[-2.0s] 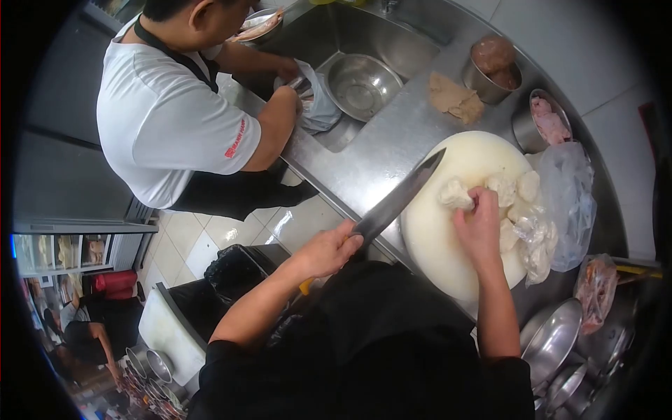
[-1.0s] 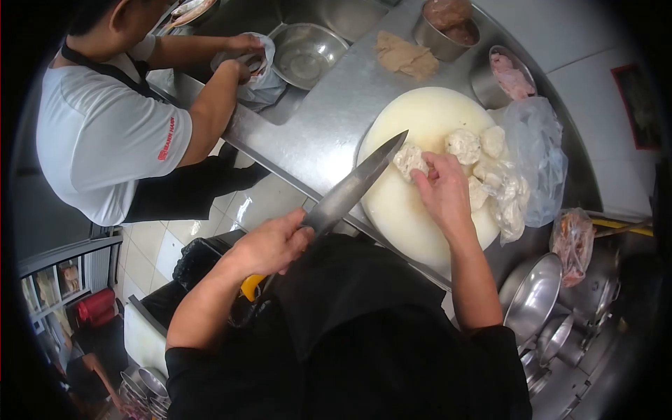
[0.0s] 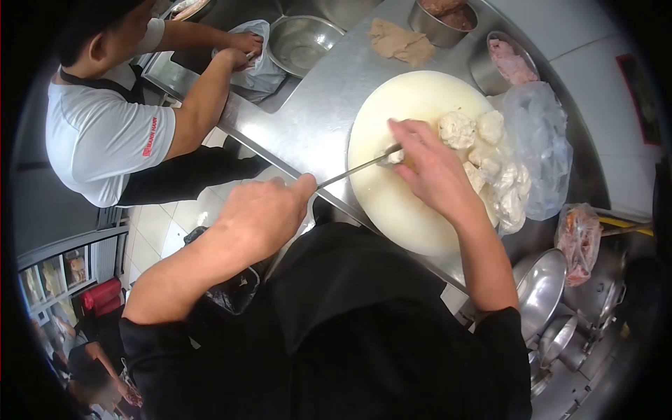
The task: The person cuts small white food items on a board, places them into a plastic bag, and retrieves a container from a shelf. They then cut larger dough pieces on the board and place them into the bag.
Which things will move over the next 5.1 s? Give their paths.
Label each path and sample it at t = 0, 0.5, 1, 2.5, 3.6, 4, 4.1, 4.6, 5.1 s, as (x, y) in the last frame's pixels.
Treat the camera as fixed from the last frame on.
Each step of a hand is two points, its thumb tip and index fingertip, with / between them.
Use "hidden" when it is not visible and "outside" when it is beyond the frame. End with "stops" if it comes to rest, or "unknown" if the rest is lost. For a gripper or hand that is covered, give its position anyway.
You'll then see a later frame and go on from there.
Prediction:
large knife with yellow handle: (326, 184) (296, 210) (313, 195) (384, 182) (339, 208) (442, 195) (506, 193) (485, 141) (509, 138)
round white dough piece: (396, 154) (413, 159) (409, 175) (422, 169) (412, 158) (547, 147) (583, 153) (521, 148) (539, 155)
left hand: (301, 201)/(293, 194) (269, 226)/(265, 220) (280, 224)/(287, 206) (318, 214)/(373, 179) (319, 228)/(336, 183) (427, 220)/(452, 159) (503, 207)/(516, 160) (501, 142)/(489, 114) (523, 144)/(513, 116)
right hand: (401, 164)/(400, 135) (417, 166)/(416, 149) (415, 176)/(419, 154) (419, 193)/(428, 182) (384, 155)/(403, 136) (512, 128)/(529, 120) (550, 130)/(559, 126) (508, 156)/(526, 132) (522, 152)/(526, 144)

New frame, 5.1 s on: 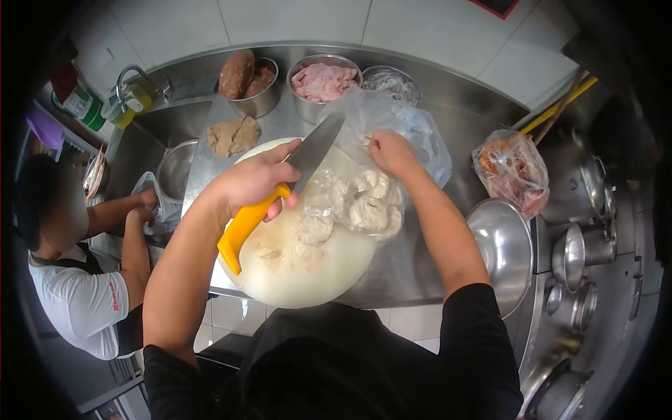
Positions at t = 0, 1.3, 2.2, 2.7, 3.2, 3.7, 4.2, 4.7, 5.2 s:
large knife with yellow handle: (291, 176) (285, 152) (212, 295) (211, 298) (213, 301) (212, 303) (221, 310) (228, 309) (246, 291)
round white dough piece: (315, 226) (315, 226) (315, 226) (315, 226) (306, 227) (290, 240) (270, 266) stops
left hand: (293, 176)/(297, 149) (294, 149)/(295, 123) (204, 324)/(200, 289) (206, 325)/(201, 294) (208, 330)/(203, 294) (205, 323)/(205, 291) (210, 327)/(213, 296) (216, 327)/(223, 294) (228, 315)/(241, 282)
right hand: (372, 152)/(374, 141) (322, 172)/(335, 142) (283, 266)/(280, 252) (357, 165)/(363, 153) (300, 252)/(312, 209) (276, 259)/(288, 222) (275, 274)/(275, 258) (276, 272)/(275, 260) (280, 273)/(273, 251)

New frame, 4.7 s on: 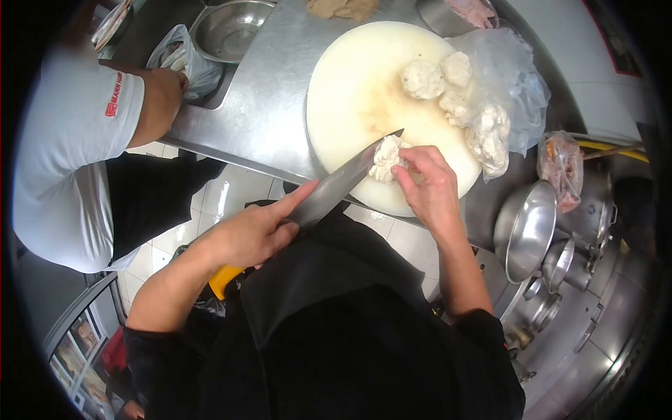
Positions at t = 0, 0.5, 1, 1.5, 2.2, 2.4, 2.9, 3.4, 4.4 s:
large knife with yellow handle: (317, 204) (356, 183) (306, 191) (356, 180) (378, 177) (383, 171) (324, 191) (485, 167) (307, 179)
round white dough piece: (387, 159) (395, 156) (401, 150) (401, 156) (407, 145) (407, 145) (391, 139) (535, 111) hidden
round white dough piece: (422, 79) (422, 79) (422, 79) (422, 79) (422, 79) (422, 79) (422, 79) (422, 79) (408, 95)
left hand: (292, 228)/(310, 180) (314, 212)/(349, 169) (254, 226)/(302, 179) (292, 231)/(345, 180) (310, 222)/(362, 171) (321, 217)/(366, 172) (304, 225)/(315, 170) (488, 187)/(490, 129) (308, 208)/(294, 157)
right hand: (396, 169)/(401, 154) (403, 171)/(411, 143) (407, 163)/(411, 138) (411, 168)/(417, 149) (415, 169)/(420, 163) (414, 171)/(420, 165) (382, 150)/(398, 126) (514, 101)/(521, 93) (395, 121)/(405, 69)

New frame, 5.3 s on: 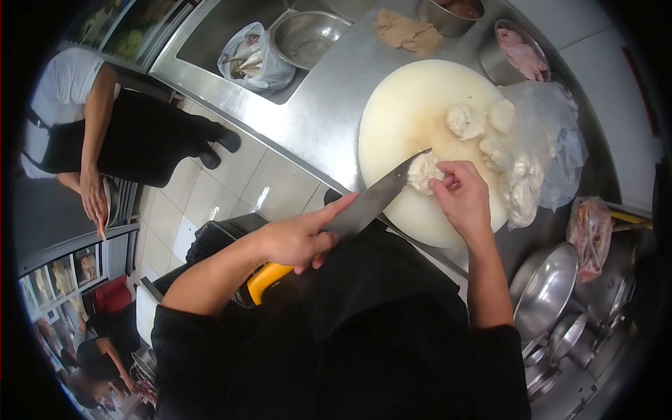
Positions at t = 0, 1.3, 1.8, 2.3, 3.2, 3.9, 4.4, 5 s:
large knife with yellow handle: (350, 220) (371, 188) (399, 198) (412, 198) (363, 196) (547, 182) (383, 126) (339, 203)
round white dough piece: (424, 173) (440, 186) (441, 187) (442, 180) (434, 178) (583, 144) hidden hidden
round white dough piece: (464, 121) (464, 121) (464, 121) (464, 121) (464, 121) (462, 120) (461, 119) (421, 159)
left hand: (332, 239)/(348, 195) (324, 232)/(358, 183) (330, 239)/(383, 197) (353, 229)/(400, 194) (344, 223)/(362, 175) (559, 189)/(557, 149) (374, 155)/(380, 100) (317, 228)/(331, 182)
right hand: (433, 182)/(440, 167) (436, 213)/(454, 184) (440, 205)/(453, 184) (439, 204)/(448, 193) (421, 187)/(438, 161) (564, 127)/(567, 123) (487, 144)/(494, 118) (437, 180)/(446, 155)

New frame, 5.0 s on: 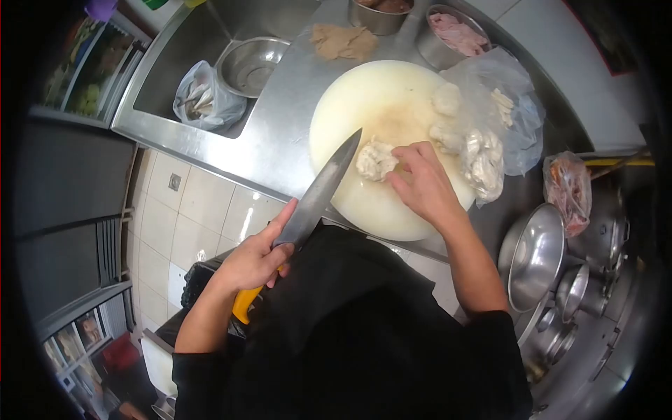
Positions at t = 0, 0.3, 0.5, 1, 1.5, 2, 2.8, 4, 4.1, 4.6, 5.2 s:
large knife with yellow handle: (302, 220) (304, 222) (315, 217) (354, 179) (308, 206) (341, 190) (358, 199) (329, 227) (338, 223) (424, 192) (332, 201)
round white dough piece: (376, 161) (377, 161) (379, 161) (388, 154) (382, 151) (386, 171) (389, 168) (370, 157) (377, 152) (503, 110) hidden
left hand: (287, 248)/(292, 203) (291, 246)/(299, 201) (303, 238)/(311, 194) (314, 214)/(343, 172) (260, 243)/(298, 198) (301, 240)/(329, 191) (306, 245)/(344, 198) (317, 248)/(326, 200) (324, 250)/(335, 200) (412, 221)/(420, 163) (328, 229)/(323, 183)
right hand: (392, 177)/(396, 152) (386, 169)/(390, 151) (386, 169)/(390, 152) (397, 171)/(403, 141) (393, 161)/(389, 142) (392, 193)/(392, 160) (400, 184)/(407, 170) (364, 166)/(373, 148) (373, 158)/(381, 144) (520, 97)/(519, 99) (448, 106)/(454, 91)

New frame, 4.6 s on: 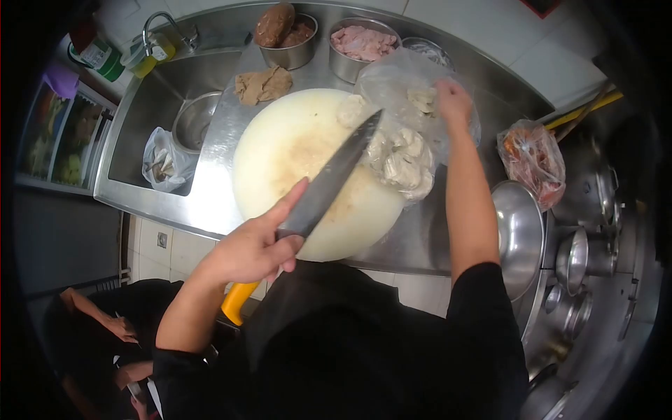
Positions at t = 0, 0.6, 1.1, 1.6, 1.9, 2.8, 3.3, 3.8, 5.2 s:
large knife with yellow handle: (307, 212) (255, 236) (232, 253) (241, 255) (257, 251) (253, 236) (262, 226) (241, 226) (268, 212)
round white dough piece: (352, 110) (348, 106) (287, 190) (290, 191) (290, 190) (288, 185) (286, 205) (291, 195) (298, 193)
left hand: (296, 242)/(301, 186) (254, 261)/(248, 222) (223, 274)/(223, 236) (234, 277)/(237, 238) (251, 263)/(255, 224) (228, 273)/(244, 233) (226, 269)/(251, 230) (226, 268)/(230, 225) (236, 258)/(260, 212)
right hand: (435, 82)/(439, 84) (347, 119)/(353, 103) (283, 201)/(291, 169) (292, 201)/(294, 179) (293, 200)/(295, 177) (293, 190)/(284, 177) (295, 209)/(282, 199) (303, 220)/(294, 194) (304, 214)/(303, 201)

